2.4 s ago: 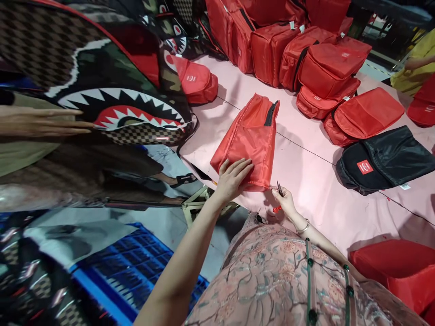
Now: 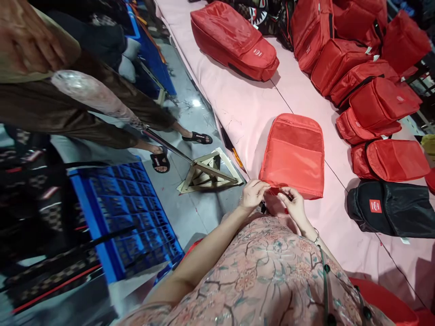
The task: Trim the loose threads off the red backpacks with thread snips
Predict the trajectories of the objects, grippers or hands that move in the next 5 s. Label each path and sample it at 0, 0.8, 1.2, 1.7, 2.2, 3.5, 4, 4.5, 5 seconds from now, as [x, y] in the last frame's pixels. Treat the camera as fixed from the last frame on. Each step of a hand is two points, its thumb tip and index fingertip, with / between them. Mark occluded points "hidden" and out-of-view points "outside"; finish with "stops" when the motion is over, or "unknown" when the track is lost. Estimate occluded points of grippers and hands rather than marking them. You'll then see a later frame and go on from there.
black thread snips: [286, 194] [275, 191] [274, 189] [276, 188] [278, 193] stops

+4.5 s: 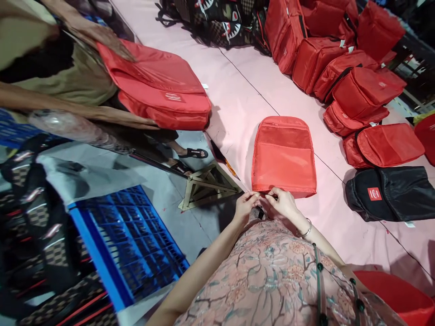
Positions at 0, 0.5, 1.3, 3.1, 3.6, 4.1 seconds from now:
red inside-out backpack: [284, 157] [285, 156] [286, 157] [276, 162] [272, 166] [272, 166]
black thread snips: [271, 196] [269, 194] [296, 203] hidden [309, 174] [309, 173]
left hand: [261, 195]/[259, 195] [261, 194]/[259, 195] [263, 200]/[262, 205] [240, 191]/[241, 190] [227, 184]/[225, 181] [229, 182]/[227, 189]
right hand: [268, 196]/[268, 196] [267, 196]/[268, 195] [294, 204]/[294, 205] unknown

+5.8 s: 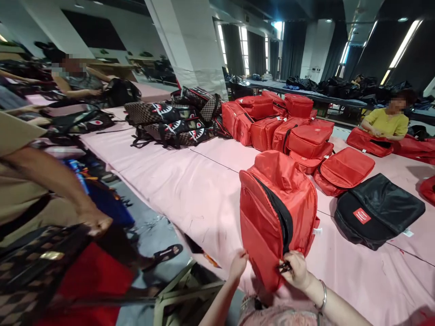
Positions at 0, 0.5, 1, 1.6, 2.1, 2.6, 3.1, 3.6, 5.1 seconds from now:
red inside-out backpack: [276, 216] [276, 205] [275, 206] [275, 205] [274, 207] [269, 212] [265, 210] stops
black thread snips: [284, 267] [277, 269] [278, 270] [280, 271] [286, 272] [296, 243] [288, 230] [281, 237] [289, 221]
left hand: [252, 248]/[253, 250] [275, 223]/[279, 219] [270, 227]/[271, 230] [286, 233]/[284, 234] [274, 240]/[274, 235] [263, 244]/[267, 235] [275, 245]/[271, 237] [273, 246]/[270, 240] [269, 238]/[272, 236]
right hand: [282, 268]/[282, 264] [277, 272]/[277, 265] [279, 270]/[278, 267] [283, 271]/[281, 270] [287, 272]/[285, 273] [288, 243]/[284, 230] [292, 237]/[289, 225] [289, 242]/[286, 234] [290, 229]/[289, 221]

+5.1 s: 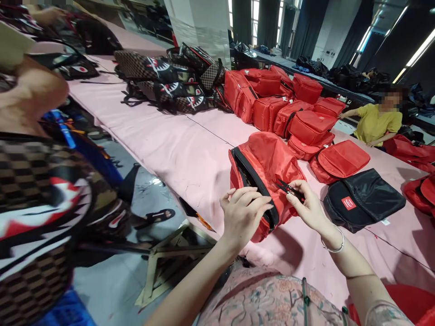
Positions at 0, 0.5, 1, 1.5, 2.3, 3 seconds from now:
black thread snips: [289, 189] [286, 203] [282, 196] [265, 192] [281, 193] [268, 195]
left hand: [268, 202]/[271, 201] [261, 204]/[261, 210] [248, 183]/[250, 187] [247, 184]/[250, 188] [265, 188]/[264, 188] [256, 188]/[257, 191]
right hand: [288, 195]/[288, 190] [294, 208]/[291, 207] [280, 203]/[280, 196] [268, 198]/[272, 199] [280, 199]/[281, 196] [272, 202]/[274, 200]

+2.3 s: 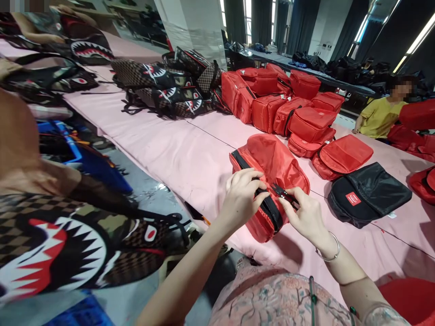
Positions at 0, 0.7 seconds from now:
black thread snips: [283, 194] [270, 197]
right hand: [283, 200]/[283, 197] [274, 204]/[276, 201]

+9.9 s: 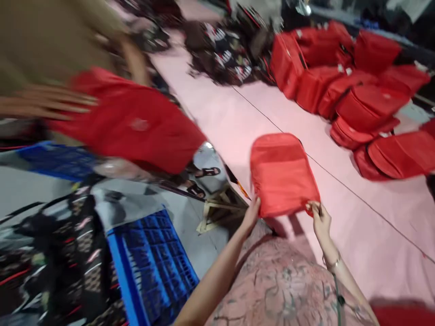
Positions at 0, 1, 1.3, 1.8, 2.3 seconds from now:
red inside-out backpack: [282, 175] [291, 180] [292, 186] stops
black thread snips: [318, 209] [331, 210] [329, 227] [329, 225] [327, 231]
left hand: [260, 201]/[262, 196] [292, 217]/[291, 216] [313, 221]/[312, 220] [314, 224]/[311, 219] [312, 218]/[312, 223]
right hand: [313, 211]/[309, 208] [324, 209]/[323, 214] [321, 224]/[318, 229] [322, 223]/[318, 227] [328, 232]/[322, 233]

